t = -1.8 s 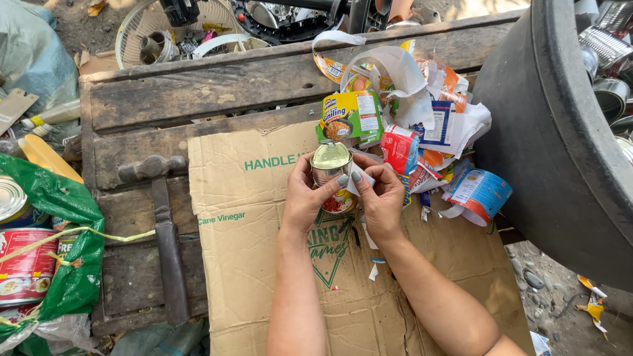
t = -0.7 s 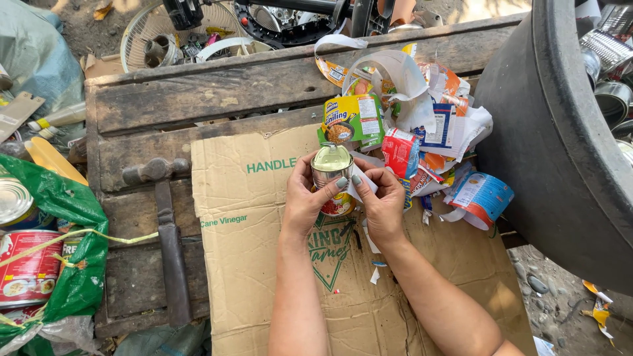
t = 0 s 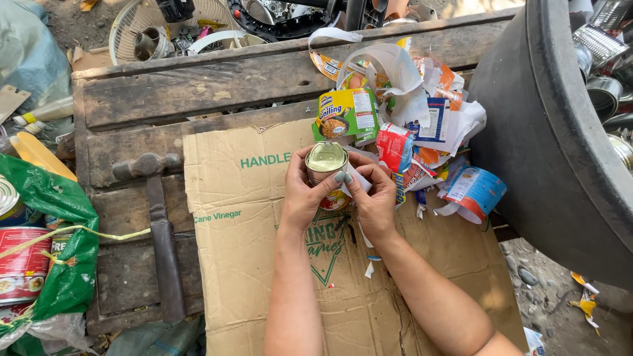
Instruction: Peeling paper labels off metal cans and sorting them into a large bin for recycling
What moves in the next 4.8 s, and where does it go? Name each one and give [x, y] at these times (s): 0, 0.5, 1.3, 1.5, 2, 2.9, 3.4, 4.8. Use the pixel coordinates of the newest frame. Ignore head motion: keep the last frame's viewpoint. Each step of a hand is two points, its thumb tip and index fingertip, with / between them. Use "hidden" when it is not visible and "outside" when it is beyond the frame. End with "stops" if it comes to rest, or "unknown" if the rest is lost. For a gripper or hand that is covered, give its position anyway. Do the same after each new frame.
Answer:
left hand: [347, 175]/[321, 146] [335, 176]/[315, 146] [338, 179]/[313, 150] [335, 178]/[312, 151] [335, 179]/[313, 149] [334, 180]/[313, 147] [333, 182]/[309, 149] [338, 178]/[312, 141]

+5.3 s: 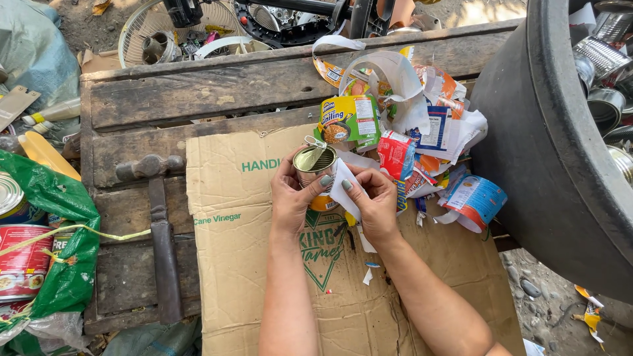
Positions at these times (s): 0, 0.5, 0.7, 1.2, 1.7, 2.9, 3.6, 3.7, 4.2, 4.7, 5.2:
left hand: [332, 181]/[307, 148] [341, 185]/[316, 150] [334, 183]/[312, 148] [327, 178]/[309, 155] [337, 182]/[314, 155] [326, 180]/[307, 150] [332, 186]/[310, 156] [331, 185]/[311, 155] [332, 187]/[310, 151] [329, 186]/[307, 158] [327, 185]/[308, 162]
right hand: [343, 182]/[353, 190] [336, 186]/[344, 189] [341, 184]/[348, 189] [344, 183]/[354, 189] [341, 183]/[351, 189] [345, 182]/[353, 187] [342, 183]/[348, 187] [342, 182]/[347, 185] [332, 189]/[340, 181] [337, 185]/[343, 189] [339, 185]/[346, 188]

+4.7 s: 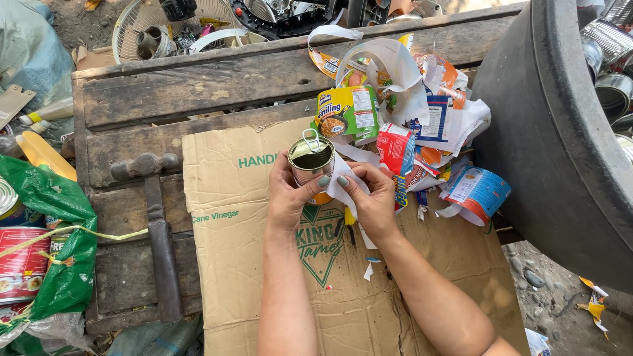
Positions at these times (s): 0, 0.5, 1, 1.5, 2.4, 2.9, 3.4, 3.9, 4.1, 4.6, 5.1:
left hand: [327, 179]/[304, 152] [325, 179]/[305, 155] [329, 180]/[306, 153] [327, 179]/[311, 153] [314, 175]/[300, 151] [307, 171]/[298, 151] [313, 172]/[301, 149] [332, 177]/[315, 141] [331, 178]/[315, 147] [327, 177]/[314, 150] [326, 176]/[315, 152]
right hand: [336, 178]/[342, 182] [338, 178]/[345, 181] [339, 176]/[346, 173] [342, 178]/[349, 180] [341, 178]/[351, 183] [342, 182]/[353, 184] [335, 178]/[339, 166] [340, 176]/[350, 180] [337, 181]/[348, 184] stops

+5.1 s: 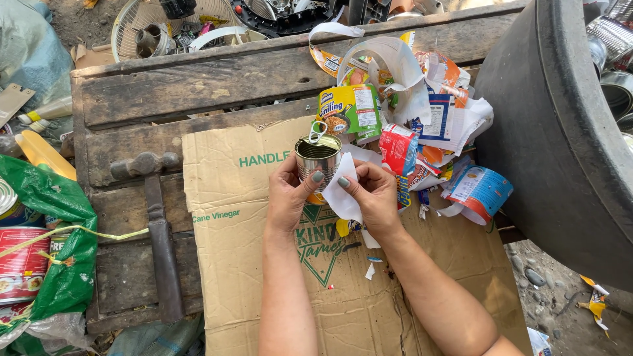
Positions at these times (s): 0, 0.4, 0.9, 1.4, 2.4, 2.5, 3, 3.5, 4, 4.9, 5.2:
yellow Argentina paper label with white back: [342, 194] [342, 194] [343, 195] [340, 194] [340, 200] [340, 199] [342, 213] stops
left hand: [326, 175]/[315, 151] [322, 173]/[313, 153] [319, 169]/[313, 156] [317, 168]/[306, 141] [320, 177]/[306, 159] [318, 176]/[305, 158] [332, 190]/[302, 139] [326, 187]/[307, 158] [321, 183]/[300, 145] [326, 185]/[304, 149] [327, 183]/[303, 151]
right hand: [336, 179]/[350, 186] [340, 180]/[353, 187] [341, 181]/[355, 188] [333, 180]/[342, 179] [333, 188]/[342, 190] [333, 189]/[344, 189] [327, 193]/[334, 188] [329, 193]/[334, 191] [329, 194]/[335, 192] [330, 192]/[343, 188] [329, 194]/[341, 189]

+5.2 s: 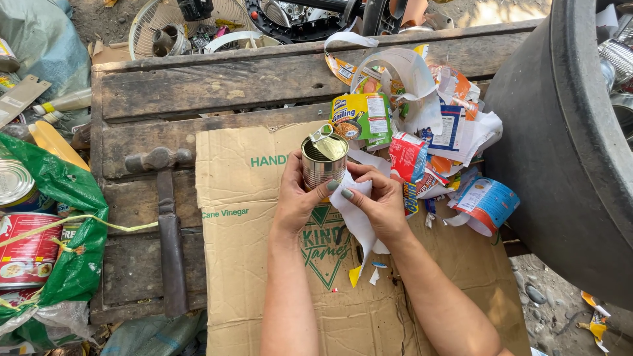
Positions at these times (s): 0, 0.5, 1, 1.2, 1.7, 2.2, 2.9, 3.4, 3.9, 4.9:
yellow Argentina paper label with white back: [354, 212] [353, 210] [355, 213] [355, 211] [354, 211] [354, 211] [356, 215] [358, 223] [358, 220] [363, 222]
left hand: [340, 183]/[318, 151] [334, 180]/[318, 148] [340, 183]/[319, 145] [336, 182]/[318, 147] [331, 178]/[317, 145] [326, 179]/[315, 147] [324, 180]/[316, 148] [335, 187]/[312, 153] [329, 181]/[311, 150] [323, 180]/[321, 147]
right hand: [341, 194]/[353, 190] [341, 193]/[352, 190] [341, 191]/[351, 190] [342, 192]/[351, 191] [342, 192]/[349, 191] [342, 194]/[352, 195] [340, 193]/[352, 192] [339, 194]/[351, 195] [340, 188]/[356, 188] [352, 182]/[352, 161]

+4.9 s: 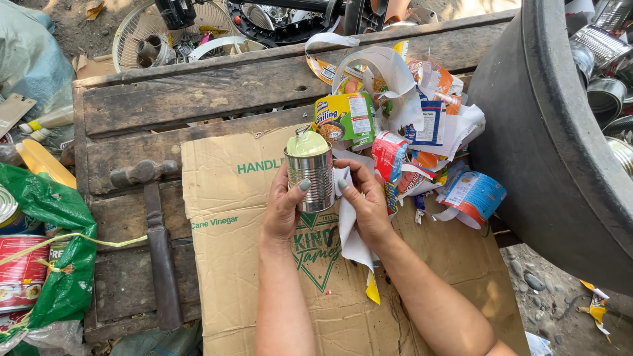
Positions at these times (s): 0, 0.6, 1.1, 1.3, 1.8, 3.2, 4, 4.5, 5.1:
ribbed metal can with pull-tab lid: [311, 175] [313, 175] [311, 171] [313, 170] [315, 171] [301, 173] [298, 182] [295, 182] [292, 178]
yellow Argentina paper label with white back: [351, 223] [352, 227] [352, 220] [353, 221] [352, 221] [351, 217] [415, 181] [416, 189] [416, 189]
left hand: [308, 184]/[305, 151] [324, 191]/[307, 153] [329, 190]/[306, 156] [327, 185]/[307, 160] [330, 188]/[312, 161] [293, 177]/[302, 150] [285, 187]/[305, 160] [279, 190]/[298, 159] [275, 187]/[297, 158]
right hand: [338, 184]/[337, 162] [326, 195]/[333, 166] [329, 192]/[341, 170] [327, 189]/[340, 177] [328, 193]/[346, 183] [353, 179]/[358, 173] [454, 138]/[467, 125] [463, 128]/[498, 112] [377, 182]/[363, 152]

